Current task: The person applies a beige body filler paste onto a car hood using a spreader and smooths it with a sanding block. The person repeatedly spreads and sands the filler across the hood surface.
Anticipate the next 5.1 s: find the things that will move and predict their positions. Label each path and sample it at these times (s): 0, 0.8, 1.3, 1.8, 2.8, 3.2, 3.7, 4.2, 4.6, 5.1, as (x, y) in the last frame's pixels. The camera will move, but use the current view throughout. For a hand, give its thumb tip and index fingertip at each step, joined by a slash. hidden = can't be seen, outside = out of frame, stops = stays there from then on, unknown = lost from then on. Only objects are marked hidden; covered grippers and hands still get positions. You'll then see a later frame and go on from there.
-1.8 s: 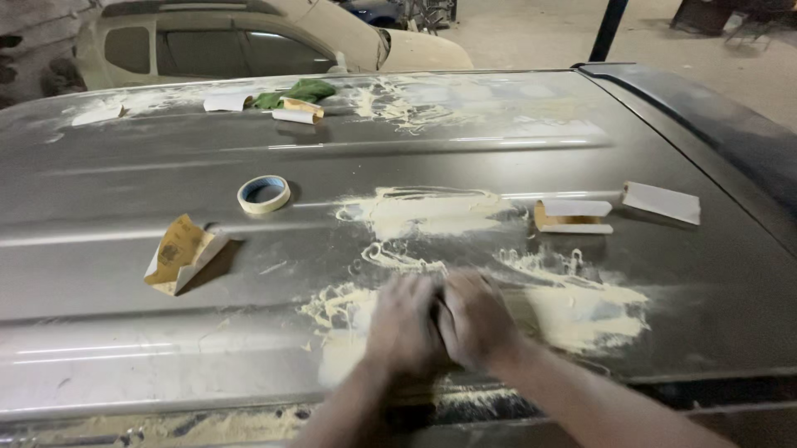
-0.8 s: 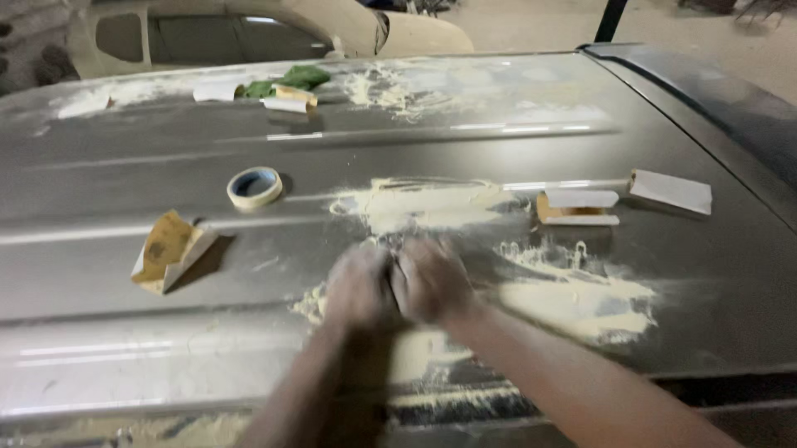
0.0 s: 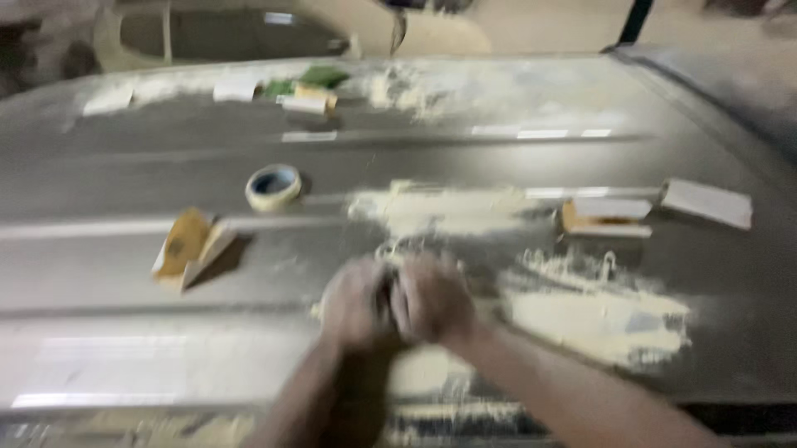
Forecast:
dark sanding block wrapped in white sandpaper: (390, 289) (418, 297) (432, 269) (443, 257) (460, 301) (451, 307) (435, 279) (324, 239) (289, 250) (432, 284)
left hand: (397, 289)/(387, 281) (415, 291)/(413, 274) (438, 278)/(429, 266) (458, 259)/(453, 243) (461, 293)/(456, 273) (457, 296)/(447, 285) (441, 302)/(428, 279) (286, 243)/(293, 240) (249, 261)/(271, 243) (410, 257)/(409, 262)
right hand: (396, 279)/(401, 278) (413, 272)/(415, 276) (440, 273)/(445, 283) (454, 260)/(457, 263) (464, 288)/(458, 279) (451, 287)/(450, 280) (440, 274)/(442, 287) (451, 362)/(475, 295) (354, 386)/(352, 306) (509, 340)/(518, 306)

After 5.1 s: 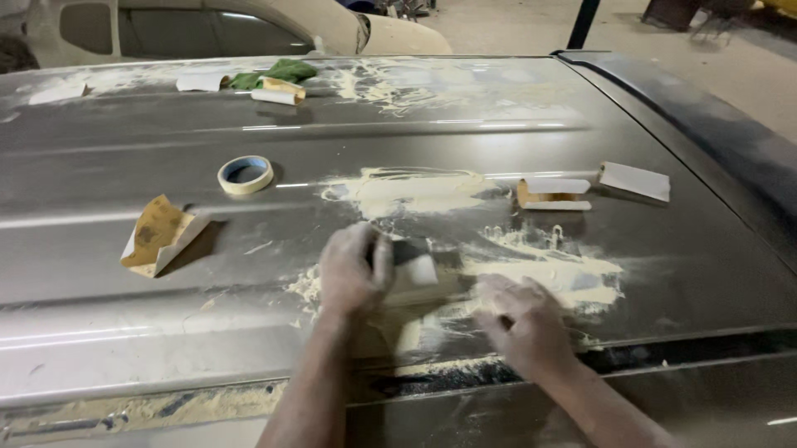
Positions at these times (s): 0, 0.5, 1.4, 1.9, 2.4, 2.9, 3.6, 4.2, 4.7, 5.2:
dark sanding block wrapped in white sandpaper: (401, 265) (416, 277) (416, 287) (360, 280) (339, 293) (313, 312) (287, 313) (308, 279) (324, 281) (346, 304)
left hand: (380, 240)/(379, 245) (414, 262)/(400, 263) (426, 315)/(414, 279) (376, 303)/(359, 276) (350, 288)/(339, 290) (329, 293)/(312, 286) (297, 298)/(289, 296) (311, 284)/(301, 289) (330, 280)/(318, 289) (352, 284)/(341, 288)
right hand: (472, 314)/(479, 283) (437, 310)/(444, 281) (446, 296)/(448, 298) (478, 242)/(482, 238) (467, 231)/(474, 229) (461, 233)/(465, 233) (447, 239)/(452, 239) (441, 248)/(444, 247) (442, 246)/(447, 246) (437, 246)/(440, 242)

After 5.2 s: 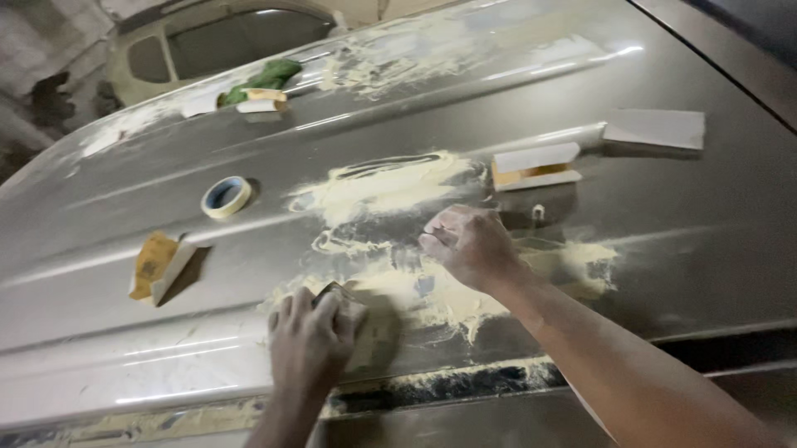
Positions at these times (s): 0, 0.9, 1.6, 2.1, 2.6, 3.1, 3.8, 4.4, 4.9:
dark sanding block wrapped in white sandpaper: (337, 306) (369, 282) (396, 290) (401, 262) (397, 270) (377, 302) (235, 277) (239, 285) (246, 281)
left hand: (340, 287)/(332, 290) (380, 283)/(375, 278) (410, 280)/(405, 272) (408, 270)/(402, 273) (401, 272)/(396, 270) (385, 296)/(381, 302) (195, 272)/(210, 249) (198, 279)/(214, 255) (201, 276)/(224, 253)
right hand: (419, 237)/(425, 231) (423, 234)/(427, 232) (433, 221)/(437, 221) (438, 222)/(443, 224) (435, 225)/(440, 226) (458, 213)/(463, 210) (371, 379)/(393, 292) (417, 361)/(423, 278) (343, 374)/(371, 283)

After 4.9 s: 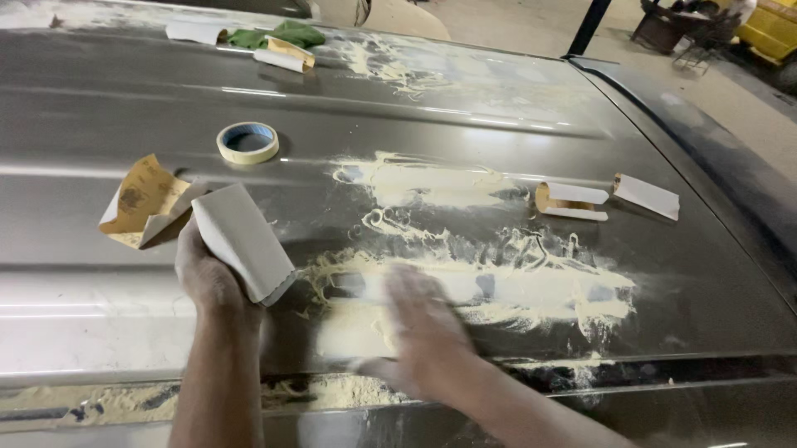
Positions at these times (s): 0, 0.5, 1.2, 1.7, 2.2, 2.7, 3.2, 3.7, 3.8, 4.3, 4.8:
dark sanding block wrapped in white sandpaper: (244, 244) (225, 250) (391, 254) (420, 283) (425, 290) (394, 289) (345, 287) (206, 369) (202, 378) (242, 352) (498, 325)
left hand: (195, 224)/(223, 205) (174, 228)/(204, 203) (406, 244)/(402, 254) (429, 278)/(412, 287) (429, 286)/(413, 291) (424, 280)/(417, 282) (349, 282)/(339, 289) (158, 332)/(201, 305) (160, 339)/(197, 308) (212, 338)/(205, 291) (468, 313)/(456, 287)
right hand: (353, 365)/(392, 275) (444, 339)/(447, 268) (478, 316)/(485, 298) (476, 313)/(479, 302) (476, 312)/(475, 307) (483, 294)/(484, 292) (492, 292)/(495, 287) (368, 361)/(382, 281) (345, 359)/(329, 274) (416, 326)/(424, 282) (519, 322)/(512, 286)

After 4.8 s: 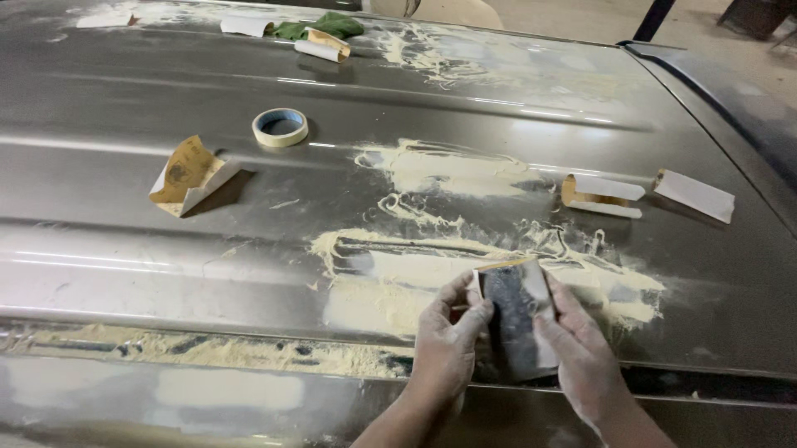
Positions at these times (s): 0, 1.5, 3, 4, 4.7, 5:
dark sanding block wrapped in white sandpaper: (517, 319) (503, 282) (433, 293) (431, 242) (481, 257) (483, 283)
left hand: (484, 303)/(476, 277) (286, 233)/(271, 212) (300, 239)/(278, 202) (301, 228)/(280, 196) stops
right hand: (540, 317)/(538, 281) (510, 313)/(488, 262) (422, 327)/(402, 269) (428, 279)/(426, 232) (471, 290)/(469, 249) (466, 303)/(461, 250)

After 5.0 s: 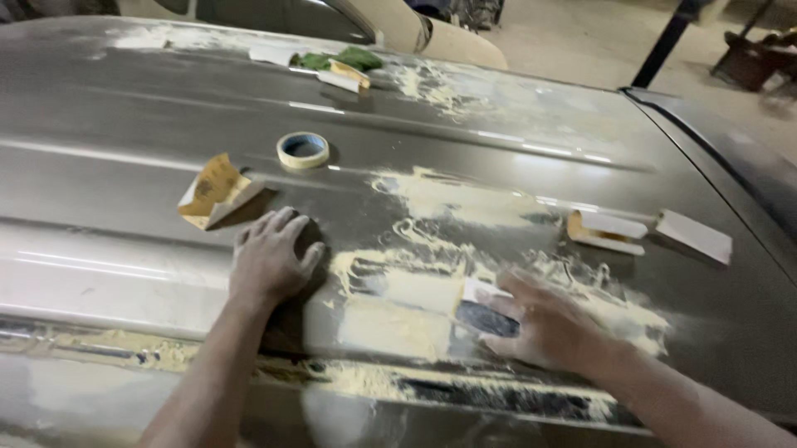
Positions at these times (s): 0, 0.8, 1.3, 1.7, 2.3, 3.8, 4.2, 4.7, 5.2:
dark sanding block wrapped in white sandpaper: (492, 311) (442, 307) (425, 284) (416, 296) (435, 266) (497, 276) (472, 277) (440, 263) (435, 272)
left hand: (321, 248)/(303, 217) (328, 247)/(311, 215) (330, 247)/(312, 217) (331, 246)/(313, 215) (333, 246)/(313, 214) (335, 246)/(316, 218) stops
right hand: (475, 331)/(472, 278) (428, 328)/(425, 274) (411, 317)/(413, 273) (405, 316)/(420, 279) (430, 303)/(438, 267) (488, 313)/(499, 280) (460, 315)/(455, 279) (435, 304)/(440, 267) (426, 308)/(436, 274)

